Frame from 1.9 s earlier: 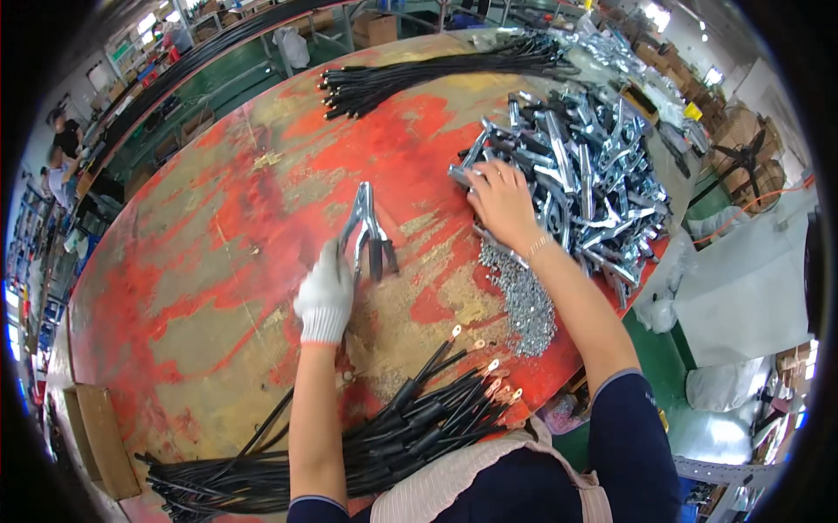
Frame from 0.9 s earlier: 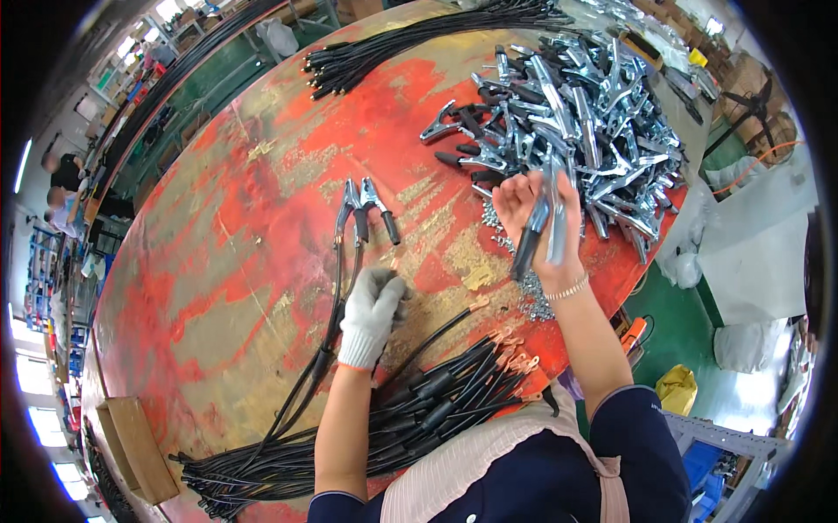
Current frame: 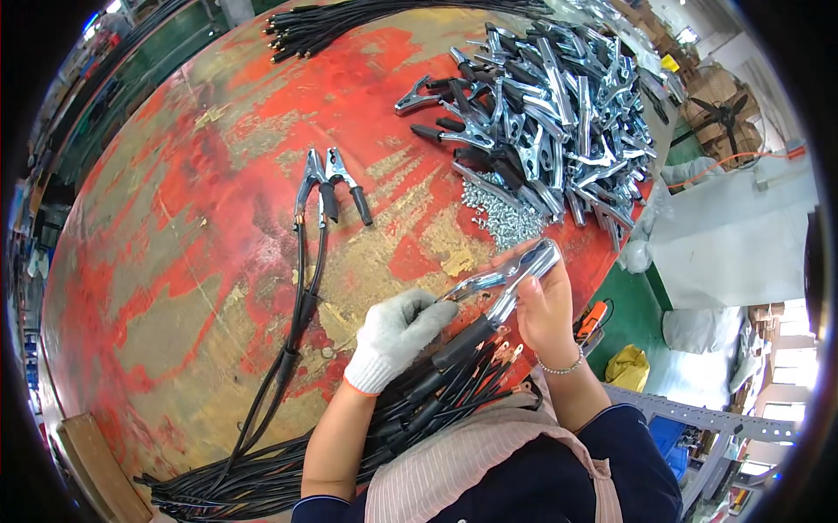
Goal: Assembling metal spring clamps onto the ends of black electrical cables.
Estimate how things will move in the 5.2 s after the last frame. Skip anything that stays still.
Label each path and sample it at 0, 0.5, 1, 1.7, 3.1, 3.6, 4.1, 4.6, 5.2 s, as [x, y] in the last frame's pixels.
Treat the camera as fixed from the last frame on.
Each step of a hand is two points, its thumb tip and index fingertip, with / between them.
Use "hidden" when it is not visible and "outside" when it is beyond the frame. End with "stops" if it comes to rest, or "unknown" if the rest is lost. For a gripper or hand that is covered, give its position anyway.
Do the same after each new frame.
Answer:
metal spring clamp with black grip: [516, 278] [518, 283] [515, 285] [515, 277] [471, 264] [501, 277] [501, 274] [433, 253] [467, 249]
black cable with copper lug: [426, 310] [434, 308] [435, 303] [451, 300] [439, 286] [451, 294] [450, 294] [444, 290] [436, 284]
left hand: [445, 310]/[441, 316] [449, 310]/[447, 318] [447, 305]/[448, 291] [454, 307]/[458, 290] [437, 296]/[441, 284] [452, 305]/[453, 292] [438, 305]/[439, 270] [433, 284]/[442, 274] [440, 293]/[437, 269]
right hand: [528, 279]/[519, 250] [521, 293]/[525, 254] [516, 293]/[523, 254] [515, 281]/[522, 249] [468, 241]/[467, 235] [477, 280]/[469, 276] [509, 261]/[503, 250] [497, 257]/[499, 251] [444, 283]/[450, 271]

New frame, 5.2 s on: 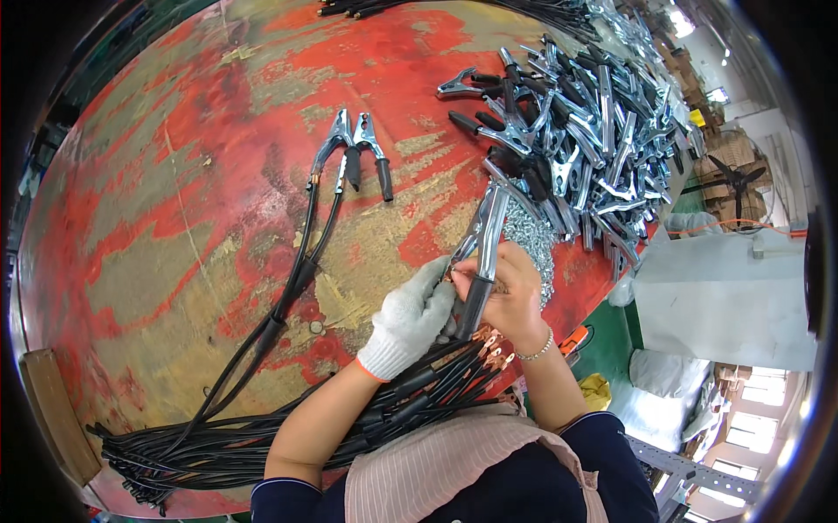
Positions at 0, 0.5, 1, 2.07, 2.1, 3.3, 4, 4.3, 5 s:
metal spring clamp with black grip: [484, 248] [483, 249] [485, 252] [477, 247] [476, 249] [338, 166] stops
metal spring clamp with black grip: hidden hidden hidden hidden hidden [480, 121] [557, 283] [540, 285] [540, 303]
black cable with copper lug: [445, 277] [443, 278] [445, 277] [441, 275] [440, 275] [338, 339] stops
black cable with copper lug: hidden hidden hidden hidden hidden [442, 292] [443, 288] [454, 312] [458, 307]
left hand: [447, 287]/[447, 262] [445, 288]/[449, 262] [444, 291]/[448, 266] [442, 286]/[444, 260] [441, 285]/[443, 259] [438, 301]/[425, 292] [449, 299]/[449, 296] [466, 318]/[453, 317] [465, 312]/[453, 323]
right hand: [455, 278]/[466, 267] [456, 276]/[465, 267] [451, 280]/[463, 265] [468, 296]/[477, 286] [470, 297]/[480, 287] [488, 127]/[493, 124] [585, 296]/[569, 266] [572, 281]/[546, 258] [562, 304]/[541, 276]

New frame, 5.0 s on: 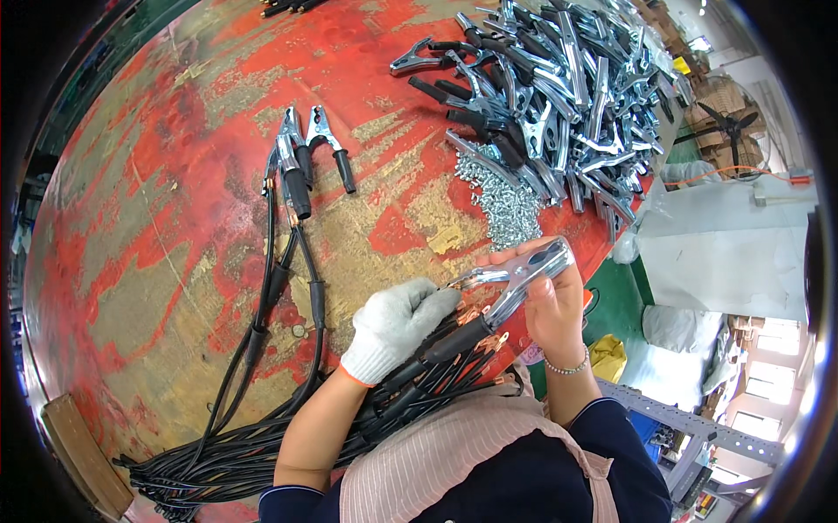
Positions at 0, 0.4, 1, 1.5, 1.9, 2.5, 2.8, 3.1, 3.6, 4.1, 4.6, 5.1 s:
metal spring clamp with black grip: [519, 281] [495, 261] [486, 252] [494, 264] [389, 226] [425, 229] [439, 225] stops
black cable with copper lug: [439, 292] [443, 273] [432, 274] [431, 282] [419, 272] [402, 259] stops
left hand: [446, 297]/[436, 309] [442, 282]/[442, 270] [433, 283]/[437, 270] [439, 291]/[438, 267] [400, 260]/[400, 241] [408, 265]/[407, 242] stops
right hand: [541, 281]/[519, 250] [516, 219]/[504, 206] [471, 219]/[470, 220] [479, 259]/[467, 252] [493, 212]/[492, 203] [460, 227]/[463, 218] [426, 257]/[427, 243] [422, 256]/[423, 241] stops

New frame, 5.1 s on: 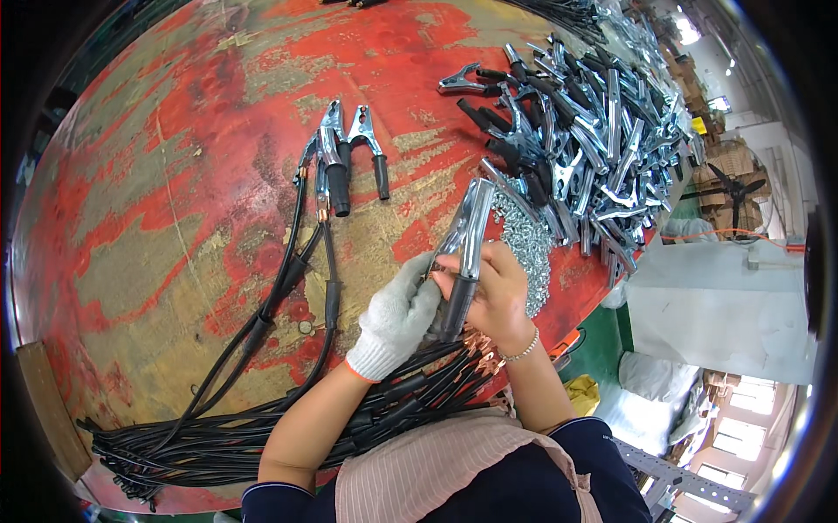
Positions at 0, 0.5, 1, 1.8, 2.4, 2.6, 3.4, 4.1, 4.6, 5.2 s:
metal spring clamp with black grip: [467, 248] [466, 249] [412, 232] [375, 169] stops
metal spring clamp with black grip: hidden hidden hidden hidden [617, 96] [625, 80] [624, 112] [688, 103] [572, 257] [532, 282]
black cable with copper lug: [426, 276] [425, 277] [396, 259] [368, 302] stops
black cable with copper lug: hidden hidden hidden hidden hidden hidden [434, 317] [445, 303] [453, 308] [448, 292]
left hand: [429, 284]/[428, 259] [431, 286]/[428, 258] [391, 261]/[389, 238] [387, 329]/[377, 314] [414, 353]/[420, 339] [405, 353]/[419, 333] [430, 331]/[415, 319] [448, 311]/[432, 303] [466, 327]/[452, 316] [452, 301]/[446, 307]
right hand: [442, 277]/[447, 261] [457, 292]/[465, 283] [457, 289]/[466, 282] [591, 133]/[610, 117] [636, 121]/[642, 118] [634, 102]/[639, 98] [636, 128]/[635, 117] [690, 115]/[695, 102] [600, 267]/[592, 245] [568, 274]/[549, 247]

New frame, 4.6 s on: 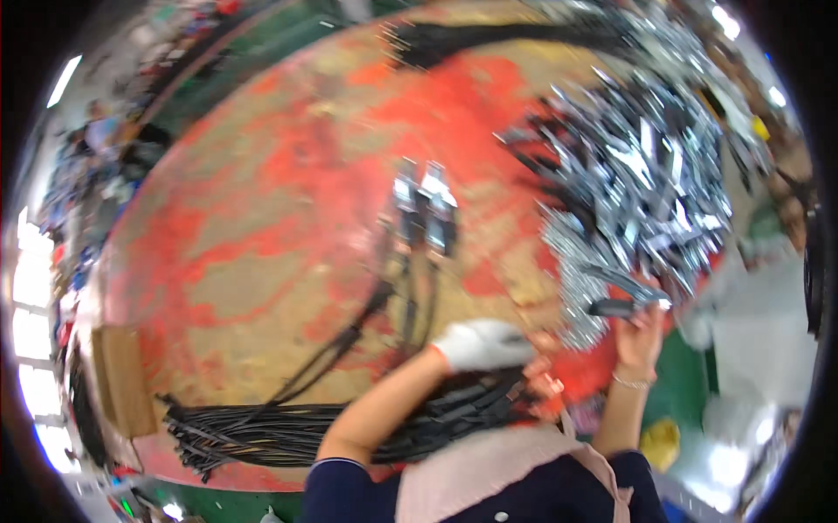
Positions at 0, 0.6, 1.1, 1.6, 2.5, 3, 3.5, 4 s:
metal spring clamp with black grip: [628, 292] [579, 314] [575, 330] [575, 333] [557, 303] [574, 318] [578, 328] [476, 260]
black cable with copper lug: [517, 340] [506, 323] [510, 326] [513, 326] [512, 308] [522, 316] [519, 321] [471, 352]
left hand: [525, 357]/[518, 348] [508, 330]/[504, 336] [513, 333]/[504, 342] [513, 332]/[507, 337] [510, 317]/[511, 311] [516, 325]/[517, 318] [518, 329]/[522, 310] [489, 295]/[496, 291]
right hand: [655, 300]/[649, 278] [609, 305]/[597, 281] [590, 338]/[587, 300] [587, 344]/[588, 304] [549, 287]/[549, 274] [536, 298]/[533, 295] [559, 310]/[548, 318] [573, 324]/[573, 315]

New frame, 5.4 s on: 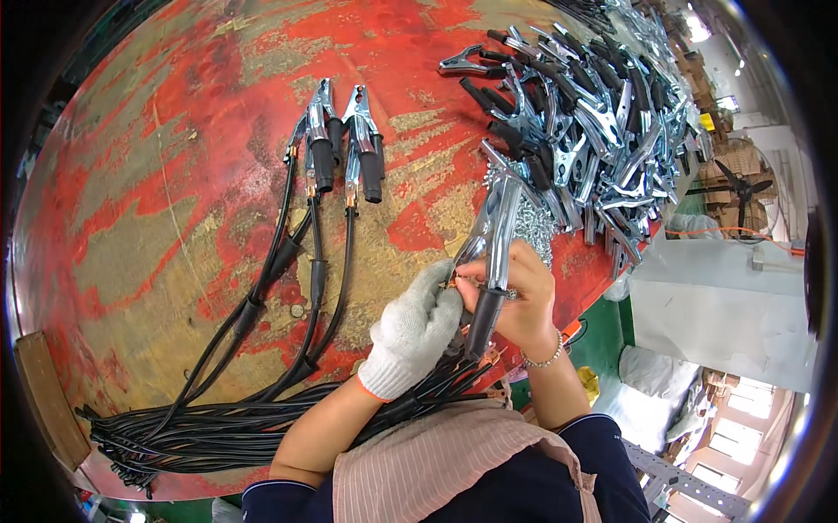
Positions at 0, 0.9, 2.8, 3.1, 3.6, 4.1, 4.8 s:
metal spring clamp with black grip: [495, 255] [490, 252] [492, 252] [491, 252] [491, 251] [487, 250] [445, 190]
black cable with copper lug: [444, 286] [441, 284] [441, 283] [439, 283] [437, 284] [433, 283] [392, 255]
left hand: [451, 294]/[445, 266] [449, 292]/[445, 265] [449, 291]/[446, 264] [446, 291]/[443, 263] [445, 290]/[443, 260] [440, 288]/[439, 260] [411, 255]/[391, 209]
right hand: [464, 281]/[467, 269] [458, 281]/[464, 266] [457, 282]/[465, 268] [455, 284]/[462, 267] [464, 294]/[469, 276] [469, 293]/[467, 276] [521, 254]/[530, 239]

